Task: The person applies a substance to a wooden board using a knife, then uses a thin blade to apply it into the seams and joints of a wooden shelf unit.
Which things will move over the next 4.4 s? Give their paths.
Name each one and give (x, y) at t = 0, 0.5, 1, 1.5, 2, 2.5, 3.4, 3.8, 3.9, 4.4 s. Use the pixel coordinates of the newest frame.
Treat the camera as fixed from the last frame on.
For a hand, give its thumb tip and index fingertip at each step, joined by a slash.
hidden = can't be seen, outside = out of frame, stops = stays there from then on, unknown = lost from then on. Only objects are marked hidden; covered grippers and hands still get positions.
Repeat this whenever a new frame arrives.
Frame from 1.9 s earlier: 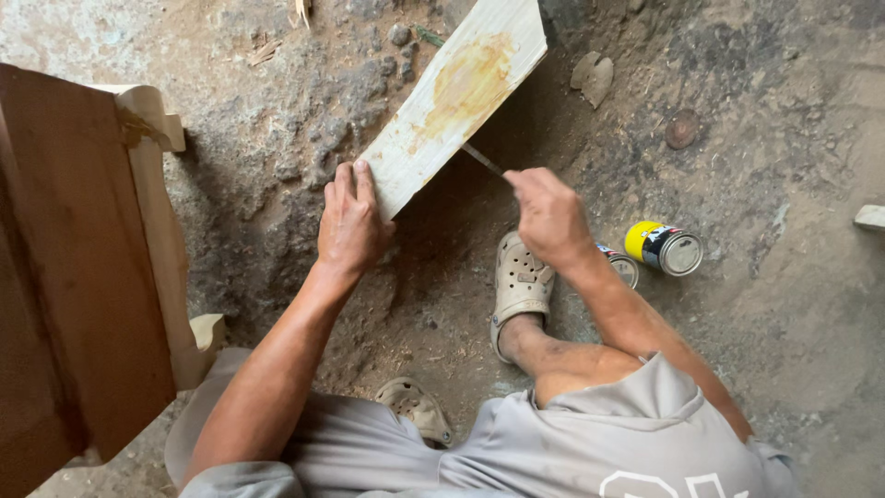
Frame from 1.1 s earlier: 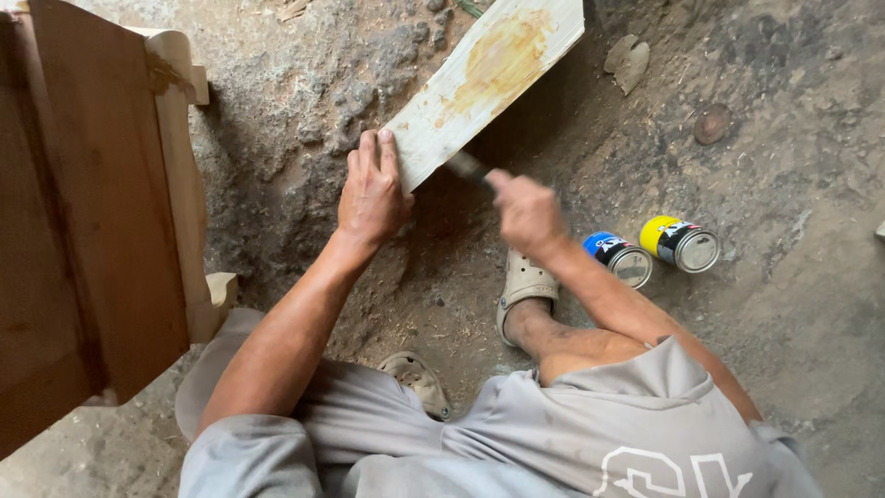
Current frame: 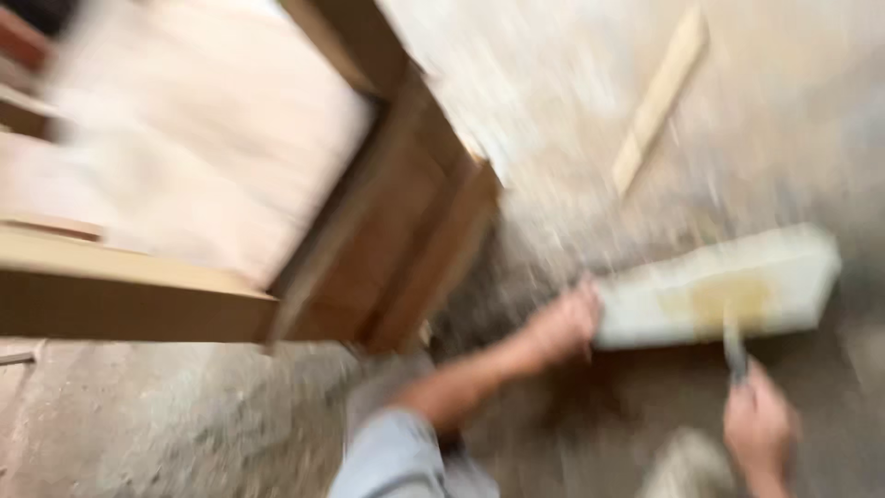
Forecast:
dark-handled knife: (736, 354) (736, 353) (865, 317) outside (501, 169) (488, 178) (458, 181) (469, 179) (490, 198) (486, 130)
pale wooden board with yellow paste: (716, 293) (731, 308) (715, 316) (724, 322) stops
left hand: (587, 324)/(594, 295) (594, 337)/(612, 304) (596, 320)/(611, 305) (393, 198)/(318, 148) (372, 171)/(282, 119) (370, 160)/(314, 106) (377, 170)/(334, 114) (399, 174)/(322, 114) (412, 175)/(342, 112) (416, 175)/(369, 104)
right hand: (744, 373)/(749, 357) (759, 376)/(757, 355) (870, 340)/(875, 317) (688, 16)/outside (522, 195)/(512, 180) (519, 186)/(506, 172) (492, 196)/(476, 189) (488, 207)/(480, 196) (492, 205)/(484, 195) (515, 131)/(507, 136)

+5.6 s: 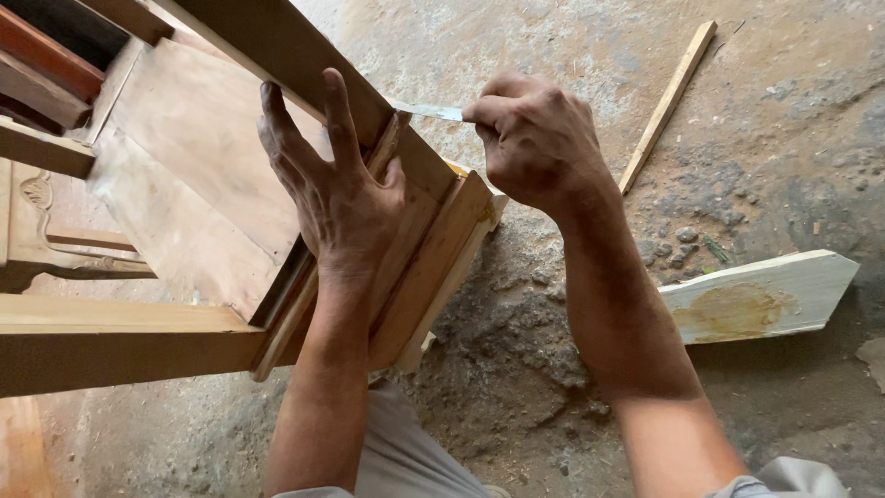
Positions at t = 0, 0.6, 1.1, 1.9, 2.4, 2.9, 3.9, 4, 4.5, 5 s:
dark-handled knife: (445, 113) (475, 104) (482, 124) (475, 134) (477, 137) (469, 132) stops
left hand: (390, 155)/(326, 85) (411, 153)/(378, 96) (399, 131)/(378, 116) (393, 117)/(381, 120) (396, 112)/(382, 104) (389, 152)/(375, 116) (381, 154)/(371, 124) (384, 155)/(376, 119) (387, 151)/(377, 112) (386, 151)/(374, 101)
right hand: (479, 122)/(471, 128) (502, 121)/(491, 114) (507, 146)/(495, 136) (500, 152)/(490, 142) (502, 155)/(493, 143) (482, 163)/(473, 154) (475, 169)/(467, 164) (476, 169)/(468, 162) (479, 167)/(471, 159) (481, 165)/(472, 155)

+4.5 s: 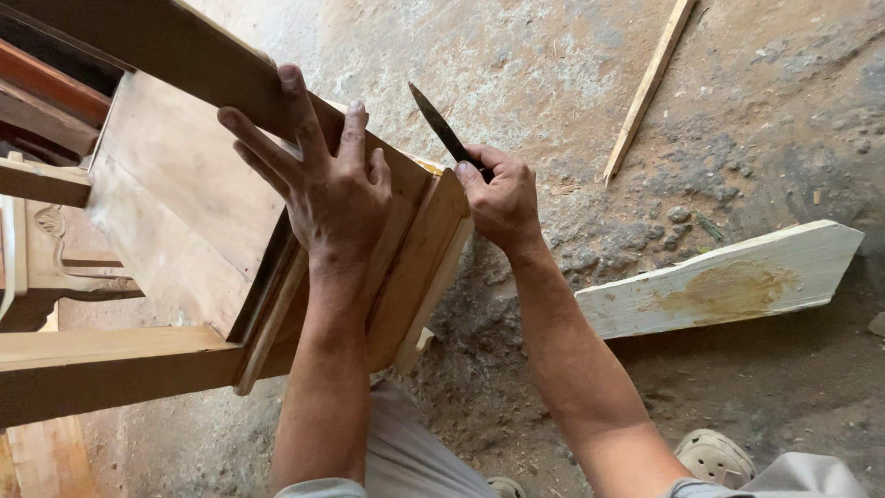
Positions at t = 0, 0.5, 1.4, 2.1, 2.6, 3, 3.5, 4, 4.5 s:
dark-handled knife: (447, 134) (447, 132) (442, 141) (440, 141) (431, 147) (432, 147) (432, 148) stops
left hand: (371, 152)/(356, 115) (369, 152)/(350, 104) (378, 125)/(344, 96) (366, 155)/(338, 116) (362, 117)/(343, 92) (352, 115)/(331, 83) (349, 120)/(336, 91) (387, 112)/(338, 74) (371, 93)/(331, 60)
right hand: (464, 162)/(456, 155) (465, 160)/(457, 151) (460, 169)/(451, 163) (461, 170)/(449, 164) (456, 176)/(443, 159) (456, 177)/(443, 165) (457, 178)/(446, 165) (459, 181)/(446, 168) (460, 184)/(449, 172)

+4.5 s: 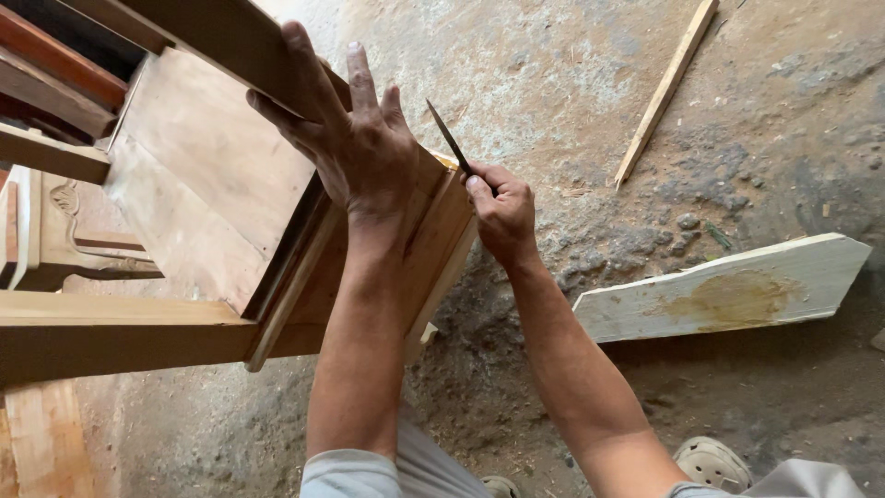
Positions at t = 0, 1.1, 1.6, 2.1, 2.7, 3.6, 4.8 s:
dark-handled knife: (454, 145) (461, 126) (450, 134) (442, 140) (454, 139) (466, 140) (511, 133)
left hand: (390, 86)/(353, 52) (398, 146)/(382, 108) (399, 145)/(383, 112) (391, 144)/(372, 114) (383, 148)/(369, 109) (393, 134)/(361, 75) (402, 131)/(348, 65)
right hand: (474, 179)/(464, 167) (493, 151)/(483, 134) (476, 159)/(467, 140) (471, 165)/(463, 148) (483, 169)/(475, 152) (490, 169)/(480, 152) (528, 160)/(521, 143)

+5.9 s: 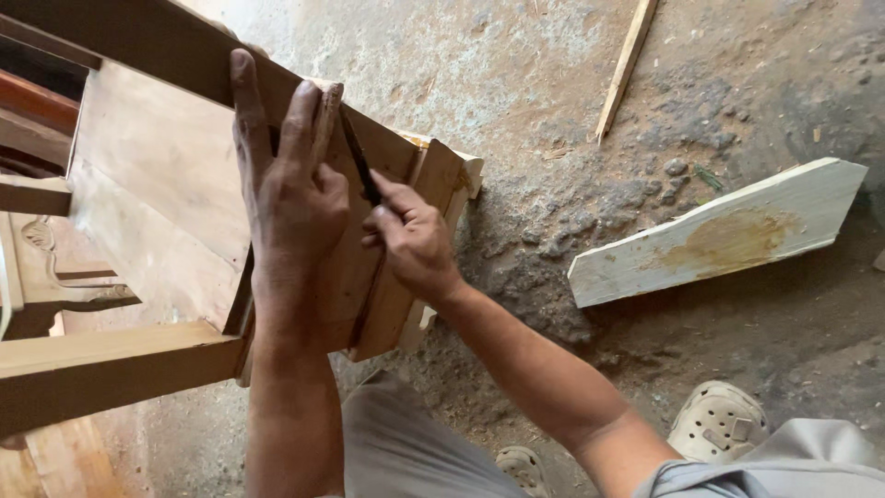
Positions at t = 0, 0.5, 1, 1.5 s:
dark-handled knife: (359, 159) (352, 184) (478, 135) (644, 41)
left hand: (300, 158)/(314, 73) (296, 158)/(303, 69) (351, 171)/(349, 141) (569, 306)/(583, 268)
right hand: (377, 209)/(367, 171) (356, 215)/(349, 174) (485, 154)/(466, 142) (674, 96)/(645, 53)

